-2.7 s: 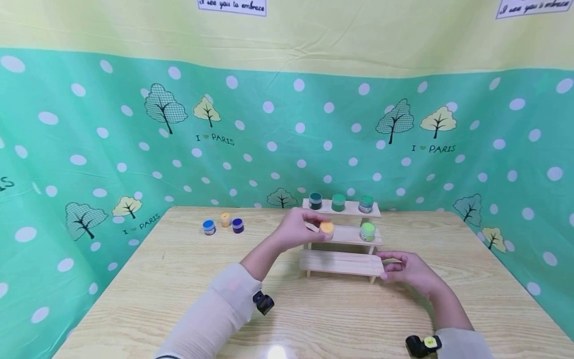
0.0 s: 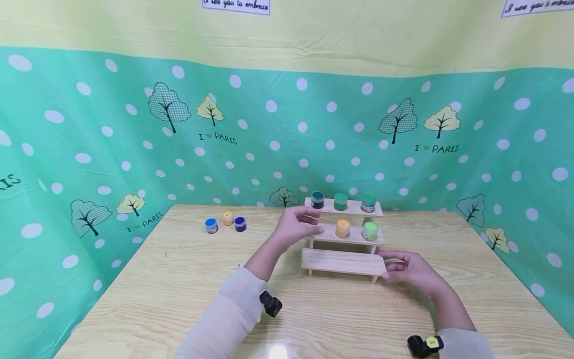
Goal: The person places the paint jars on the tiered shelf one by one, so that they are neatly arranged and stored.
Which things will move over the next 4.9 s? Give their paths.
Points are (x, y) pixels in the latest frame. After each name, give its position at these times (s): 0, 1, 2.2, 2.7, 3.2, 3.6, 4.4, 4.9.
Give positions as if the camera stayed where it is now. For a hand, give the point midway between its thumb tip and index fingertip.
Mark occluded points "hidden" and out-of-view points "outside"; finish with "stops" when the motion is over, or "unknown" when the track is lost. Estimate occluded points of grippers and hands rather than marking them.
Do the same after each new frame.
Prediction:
left hand: (320, 223) (291, 225) (253, 224) (234, 224) (219, 221) (212, 221) (209, 223) (210, 226)

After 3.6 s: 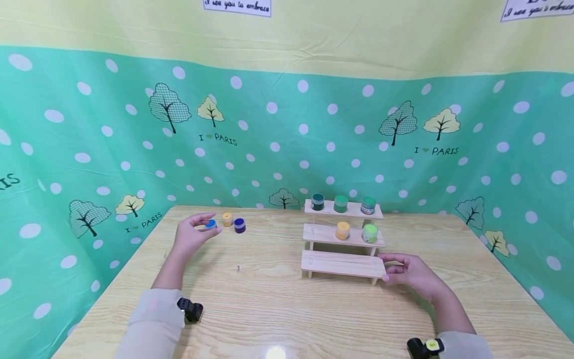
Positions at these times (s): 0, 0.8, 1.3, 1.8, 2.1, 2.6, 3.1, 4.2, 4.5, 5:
blue paint jar: (211, 225) (211, 225) (211, 226) (213, 231) (215, 229) (219, 228) (226, 227) (258, 227) (268, 228) (283, 229)
left hand: (212, 222) (208, 224) (209, 227) (211, 230) (213, 229) (217, 226) (225, 226) (256, 228) (266, 230) (283, 230)

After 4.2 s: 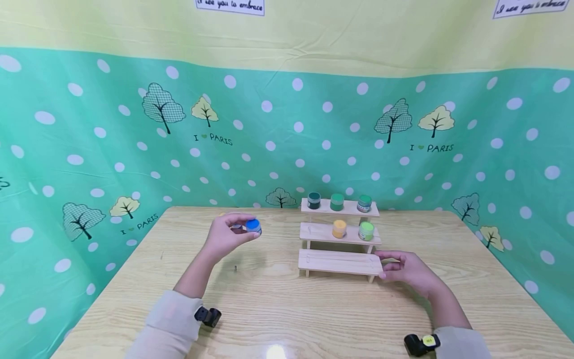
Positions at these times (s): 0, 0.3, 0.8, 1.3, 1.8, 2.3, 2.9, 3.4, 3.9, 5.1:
blue paint jar: (254, 226) (264, 228) (279, 229) (295, 224) (306, 223) (311, 226) stops
left hand: (252, 228) (263, 229) (279, 230) (295, 227) (306, 225) (313, 227) (314, 228) (308, 226) (295, 227) (252, 226)

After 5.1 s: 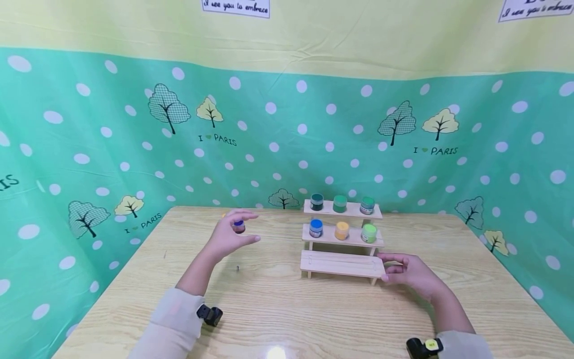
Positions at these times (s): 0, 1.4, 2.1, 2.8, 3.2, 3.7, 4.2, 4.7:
yellow-orange paint jar: (227, 219) (227, 219) (226, 219) (225, 228) (226, 229) (229, 230) (238, 233) (248, 235)
left hand: (254, 227) (225, 221) (225, 221) (224, 230) (223, 229) (227, 231) (236, 235) (246, 238)

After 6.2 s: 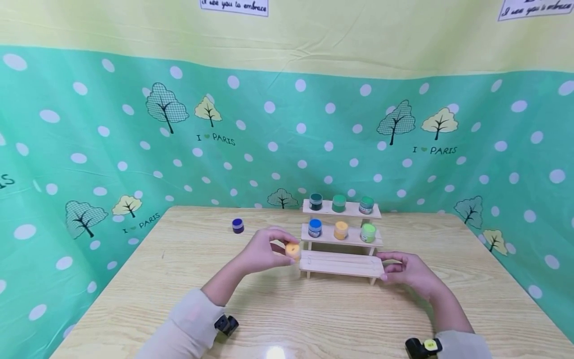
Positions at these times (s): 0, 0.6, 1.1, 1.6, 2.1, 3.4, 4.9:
yellow-orange paint jar: (292, 250) (314, 254) (334, 257) (348, 262) (354, 263) stops
left hand: (293, 255) (317, 257) (338, 260) (349, 266) (354, 266) (336, 261) (278, 239)

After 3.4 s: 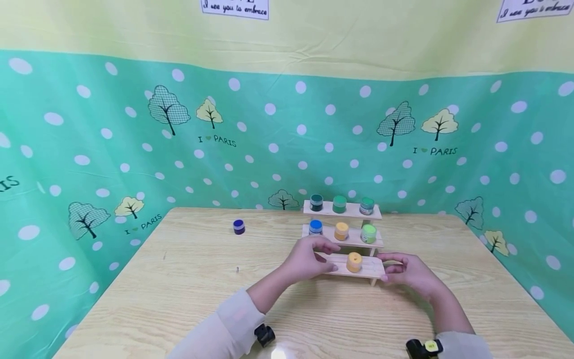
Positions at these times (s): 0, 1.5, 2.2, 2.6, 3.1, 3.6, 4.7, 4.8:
left hand: (336, 261) (279, 239) (247, 228) (239, 227) stops

